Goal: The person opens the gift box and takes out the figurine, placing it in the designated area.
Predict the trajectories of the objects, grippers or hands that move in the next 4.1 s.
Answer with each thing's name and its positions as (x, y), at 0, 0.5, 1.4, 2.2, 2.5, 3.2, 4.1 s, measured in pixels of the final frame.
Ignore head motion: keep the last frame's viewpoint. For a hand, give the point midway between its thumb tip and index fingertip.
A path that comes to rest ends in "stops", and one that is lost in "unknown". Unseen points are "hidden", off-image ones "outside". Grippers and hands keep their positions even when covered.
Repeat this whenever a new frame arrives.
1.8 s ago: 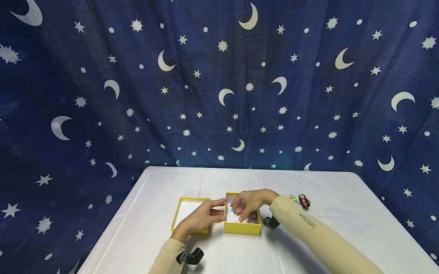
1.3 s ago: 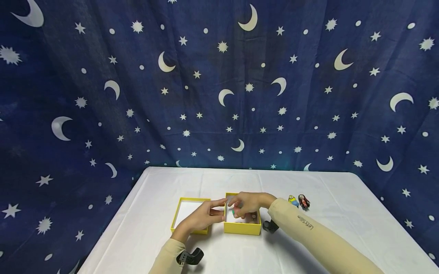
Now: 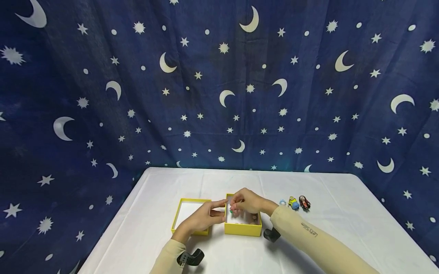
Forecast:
pink and green figurine: (234, 208) (238, 201) (251, 202) (269, 196) (284, 191) (303, 187) (318, 194)
right hand: (233, 209) (236, 199) (250, 200) (271, 194) (286, 187) (307, 183) (322, 189)

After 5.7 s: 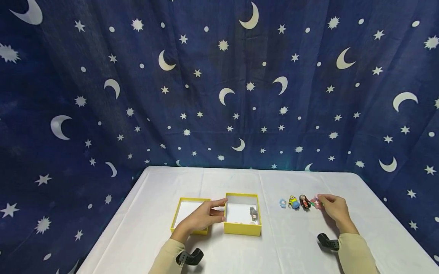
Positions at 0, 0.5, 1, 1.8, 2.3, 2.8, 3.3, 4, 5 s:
right hand: (323, 197) (326, 189) (309, 185) (282, 188) (261, 200) (247, 204) (236, 211) (239, 225) (239, 223)

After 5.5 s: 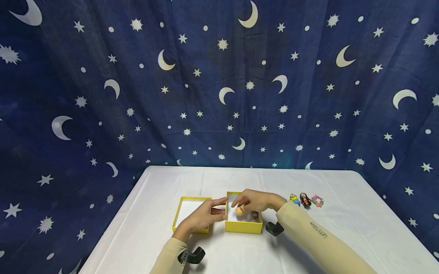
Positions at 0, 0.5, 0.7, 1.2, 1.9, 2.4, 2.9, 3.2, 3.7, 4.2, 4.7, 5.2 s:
peach round-headed figurine: (241, 210) (243, 203) (247, 199) (254, 195) (263, 193) (267, 194) (270, 193) (273, 192) (281, 188) (285, 194) (288, 208) (288, 215)
right hand: (238, 211) (243, 203) (248, 199) (256, 192) (265, 193) (267, 194) (268, 193) (271, 191) (279, 187) (285, 193) (287, 209) (288, 217)

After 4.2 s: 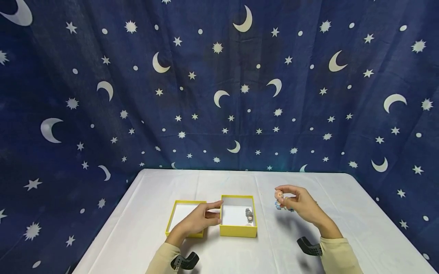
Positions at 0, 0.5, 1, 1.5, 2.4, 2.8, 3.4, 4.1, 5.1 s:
peach round-headed figurine: (280, 196) (283, 211) (283, 218) (283, 220) stops
right hand: (279, 195) (282, 211) (283, 220) (283, 223) (282, 216) (281, 205) (265, 202) (250, 211) (250, 220)

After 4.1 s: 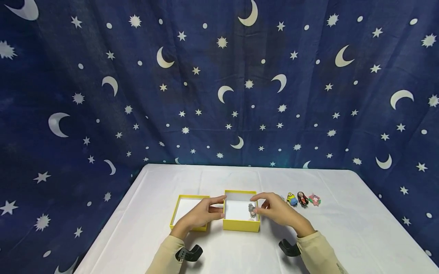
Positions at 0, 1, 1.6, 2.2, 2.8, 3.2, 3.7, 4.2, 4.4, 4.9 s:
small grey figurine with white face: (253, 214) hidden hidden (247, 203) (249, 196) (255, 199) (261, 198) (273, 201) (276, 200) (286, 198)
right hand: (254, 207) (253, 215) (252, 217) (248, 205) (248, 197) (255, 200) (261, 199) (272, 202) (277, 200) (288, 198)

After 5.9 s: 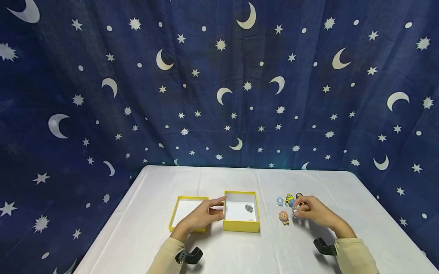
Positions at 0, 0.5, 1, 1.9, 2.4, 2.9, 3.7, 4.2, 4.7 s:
tiny pale pink figurine: (251, 220) (251, 220) (251, 220) (251, 220) (251, 220) hidden hidden (247, 218) (249, 209)
right hand: (296, 213) (295, 217) (294, 218) (302, 204) (284, 200) (250, 209) (250, 223) (249, 221) (247, 209)

